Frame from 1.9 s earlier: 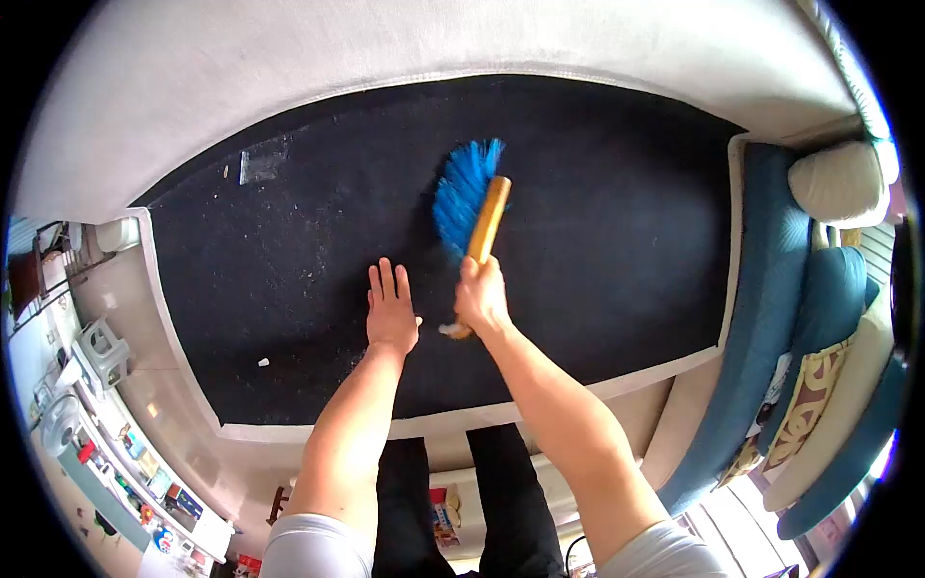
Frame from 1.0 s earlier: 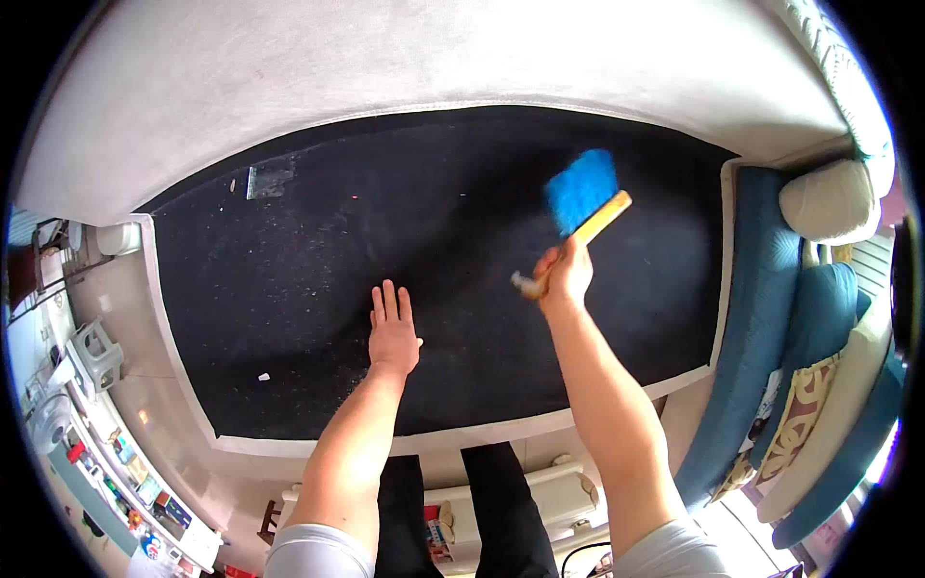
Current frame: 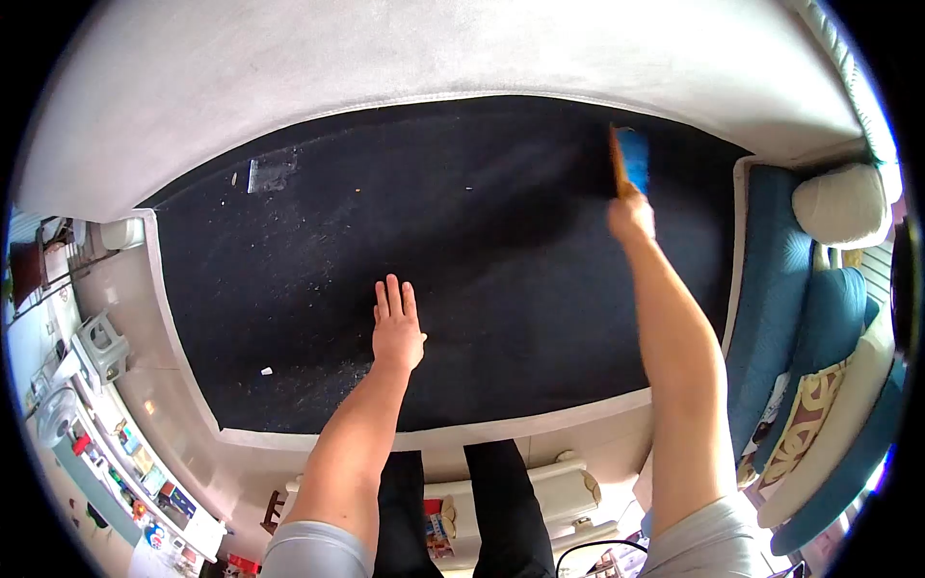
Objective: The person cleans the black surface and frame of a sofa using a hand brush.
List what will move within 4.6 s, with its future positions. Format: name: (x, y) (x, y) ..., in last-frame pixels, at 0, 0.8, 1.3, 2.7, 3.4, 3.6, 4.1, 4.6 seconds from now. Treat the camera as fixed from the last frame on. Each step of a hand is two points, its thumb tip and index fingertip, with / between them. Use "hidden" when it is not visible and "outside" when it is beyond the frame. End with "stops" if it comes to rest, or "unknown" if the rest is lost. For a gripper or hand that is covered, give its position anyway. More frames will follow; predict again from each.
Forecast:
blue hand brush with wooden handle: (626, 166) (445, 215) (601, 244) (591, 240) (548, 267) (372, 308) (431, 294) (525, 334)
left hand: (423, 336)/(404, 284) (422, 336)/(404, 284) (418, 328)/(403, 284) (318, 242)/(316, 246) (423, 453)/(423, 420) (418, 449)/(423, 420) (409, 416)/(416, 387) (400, 452)/(407, 424)
right hand: (620, 201)/(625, 189) (471, 276)/(471, 242) (558, 267)/(556, 275) (551, 264)/(548, 270) (528, 301)/(519, 312) (375, 354)/(383, 364) (417, 338)/(425, 347) (502, 370)/(496, 378)

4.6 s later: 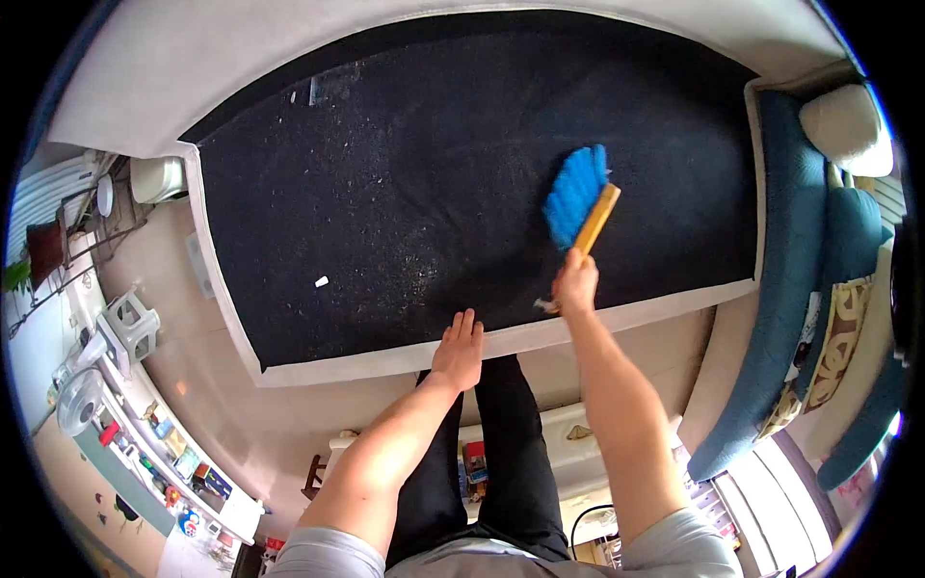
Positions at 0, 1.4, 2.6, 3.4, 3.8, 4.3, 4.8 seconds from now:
blue hand brush with wooden handle: (587, 211) (470, 275) (507, 60) (477, 73) (304, 106) (336, 76) (465, 78)
left hand: (469, 351)/(475, 321) (459, 374)/(458, 342) (452, 224)/(439, 182) stops
right hand: (569, 248)/(563, 260) (466, 326)/(471, 333) (485, 68)/(487, 81) (456, 97)/(455, 110) (301, 134)/(306, 146) (315, 92)/(313, 108) (442, 109)/(452, 121)

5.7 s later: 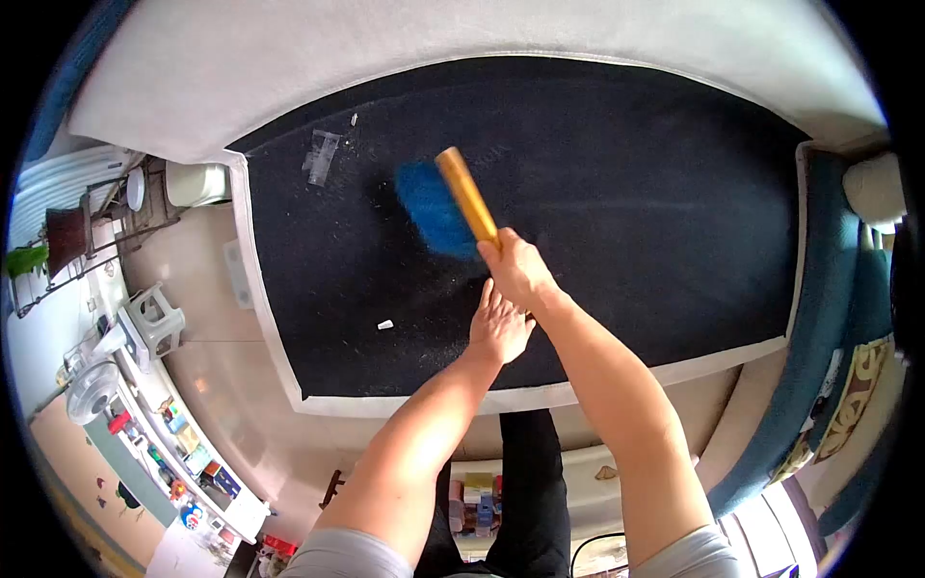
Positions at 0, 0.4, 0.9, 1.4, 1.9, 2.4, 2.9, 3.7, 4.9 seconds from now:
blue hand brush with wooden handle: (455, 207) (474, 219) (540, 230) (643, 238) (682, 258) (676, 265) (667, 204) (650, 220) (705, 203)
left hand: (531, 324)/(524, 287) (495, 381)/(490, 343) (468, 426)/(464, 391) (489, 404)/(485, 366) (489, 360)/(483, 315) (486, 249)/(489, 206) (491, 247)/(505, 201) (489, 244)/(503, 200) (508, 254)/(504, 200)
right hand: (484, 244)/(497, 246) (481, 267)/(493, 275) (537, 275)/(545, 284) (620, 268)/(616, 279) (667, 289)/(656, 300) (658, 307)/(655, 315) (664, 243)/(662, 256) (661, 263)/(660, 272) (691, 242)/(684, 249)

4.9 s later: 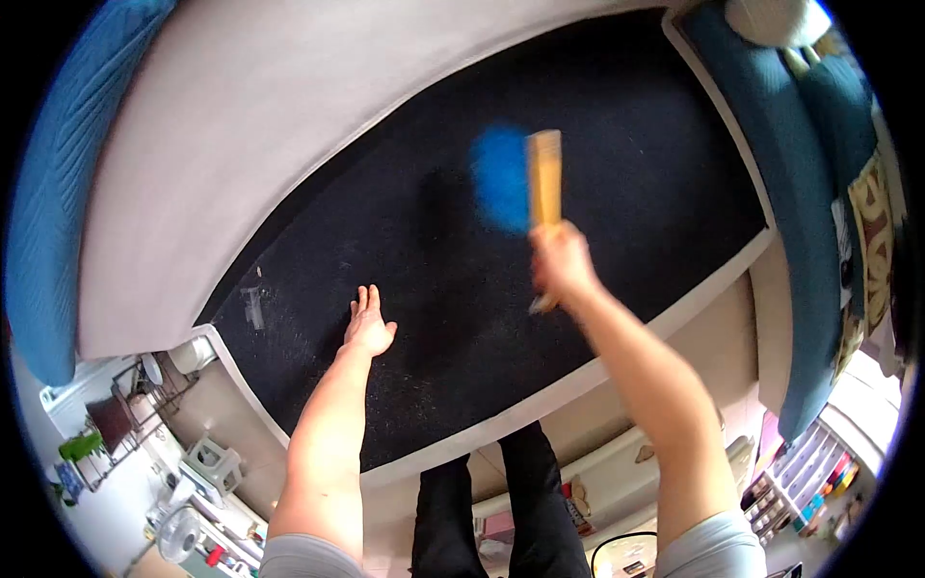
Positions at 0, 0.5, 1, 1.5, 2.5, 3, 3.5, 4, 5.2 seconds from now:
blue hand brush with wooden handle: (529, 182) (421, 144) (311, 245) (279, 290) (472, 350) (540, 336) (458, 388) (431, 425) (527, 400)
left hand: (392, 326)/(370, 285) (405, 324)/(373, 284) (407, 323)/(376, 284) (400, 318)/(379, 287) (414, 482)/(405, 456) (445, 482)/(436, 455) (442, 483)/(437, 455) (439, 486)/(438, 458) (425, 491)/(409, 468)
right hand: (531, 231)/(536, 239) (400, 167)/(403, 184) (326, 275)/(336, 284) (304, 311)/(316, 312) (470, 397)/(483, 397) (539, 381)/(543, 383) (479, 426)/(484, 426) (447, 462)/(458, 456) (559, 418)/(565, 410)

